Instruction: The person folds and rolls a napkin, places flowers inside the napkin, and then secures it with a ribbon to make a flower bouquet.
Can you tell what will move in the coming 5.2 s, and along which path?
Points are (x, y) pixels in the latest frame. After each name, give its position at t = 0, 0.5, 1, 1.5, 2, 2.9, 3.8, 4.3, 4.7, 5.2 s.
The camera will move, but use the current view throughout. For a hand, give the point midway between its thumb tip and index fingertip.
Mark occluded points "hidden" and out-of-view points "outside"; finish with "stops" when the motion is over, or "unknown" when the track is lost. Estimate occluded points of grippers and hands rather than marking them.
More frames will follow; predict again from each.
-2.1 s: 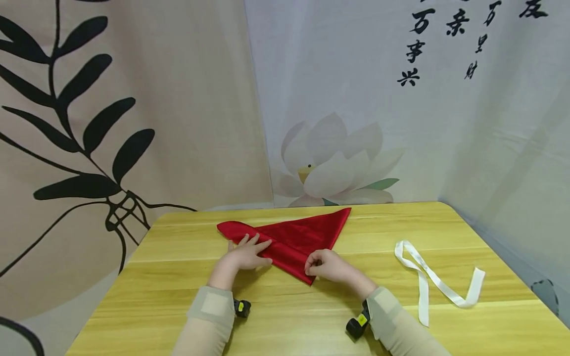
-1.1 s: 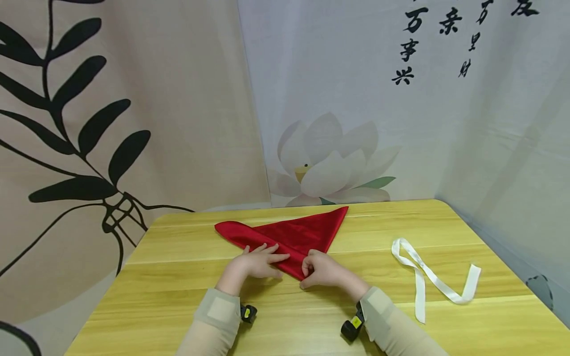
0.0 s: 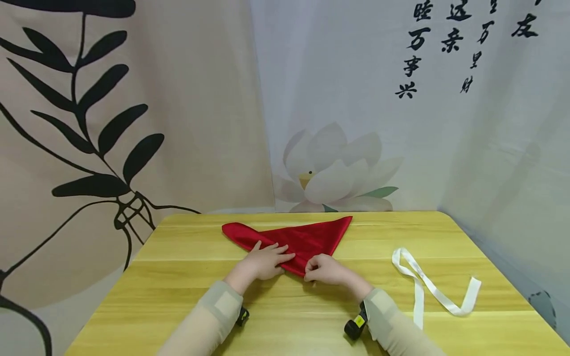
left hand: (284, 264) (285, 262) (283, 266) (280, 262) (277, 255) (287, 242) (292, 244) (305, 254) (298, 263) (284, 252)
right hand: (302, 279) (298, 275) (299, 275) (302, 270) (304, 264) (316, 255) (318, 256) (315, 265) (316, 268) (316, 270)

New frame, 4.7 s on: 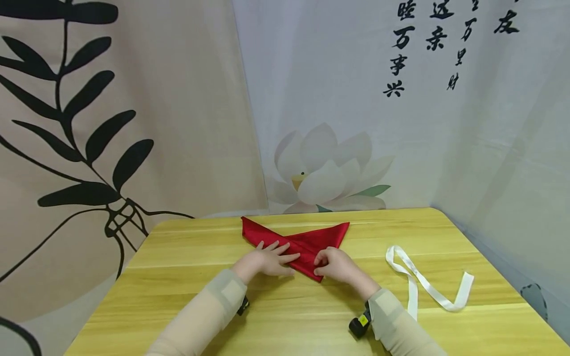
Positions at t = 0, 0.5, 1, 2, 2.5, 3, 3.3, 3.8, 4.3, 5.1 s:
left hand: (292, 264) (278, 254) unknown
right hand: (310, 269) (310, 271) (310, 271) (303, 274) (303, 276) (299, 280) (298, 282) (302, 277) (301, 271) (302, 271)

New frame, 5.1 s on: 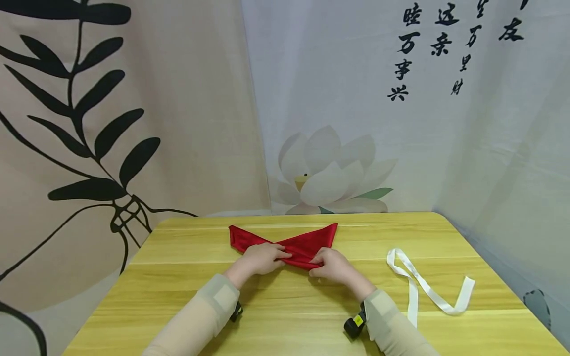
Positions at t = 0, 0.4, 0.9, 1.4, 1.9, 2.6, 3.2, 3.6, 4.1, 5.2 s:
left hand: (283, 260) (279, 262) (275, 260) (280, 254) (277, 248) (276, 247) (275, 244) (297, 259) (297, 268) (282, 265)
right hand: (304, 271) (305, 270) (305, 266) (308, 260) (311, 256) (315, 257) (313, 256) (312, 258) stops

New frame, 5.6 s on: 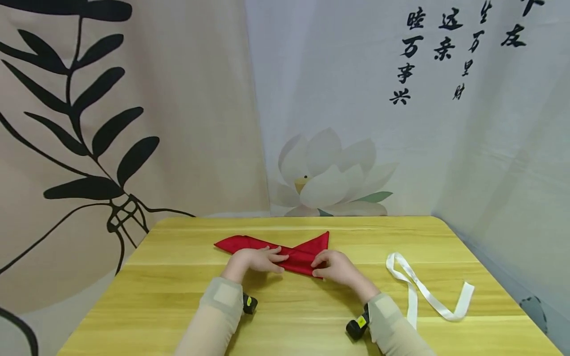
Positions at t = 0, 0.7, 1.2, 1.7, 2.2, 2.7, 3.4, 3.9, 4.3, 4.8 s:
right hand: (307, 269) (308, 272) (313, 268) (314, 265) (313, 264) (312, 265) (310, 270) (308, 266) (310, 261) (313, 255)

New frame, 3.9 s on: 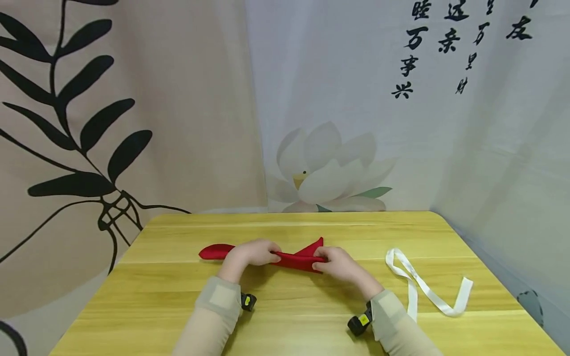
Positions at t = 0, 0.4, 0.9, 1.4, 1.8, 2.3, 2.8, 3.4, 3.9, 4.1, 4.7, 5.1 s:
left hand: (275, 261) (276, 256) (280, 247) (284, 247) (285, 248) (287, 249) (300, 264) (307, 282) (307, 284) (307, 285) (299, 279) (297, 279)
right hand: (308, 264) (309, 259) (312, 252) (319, 253) (318, 256) (318, 256) (323, 261) (318, 273) (319, 274) (318, 274) (316, 279) (320, 275)

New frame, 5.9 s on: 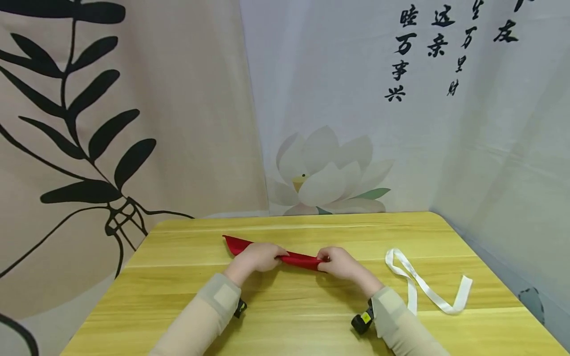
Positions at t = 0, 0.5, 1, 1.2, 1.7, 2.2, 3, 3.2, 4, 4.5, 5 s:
red satin napkin: (281, 256) (283, 254) (282, 251) (282, 250) (283, 252) (280, 251) (281, 255) (282, 256) (286, 264) (288, 267) (288, 270)
left hand: (279, 259) (280, 250) (282, 242) (283, 242) (281, 243) (272, 242) (273, 257) (273, 257) (274, 253) (280, 252) (283, 257)
right hand: (314, 265) (315, 256) (316, 247) (317, 247) (314, 249) (310, 256) (307, 271) (305, 276) (296, 297) (291, 306) (287, 315)

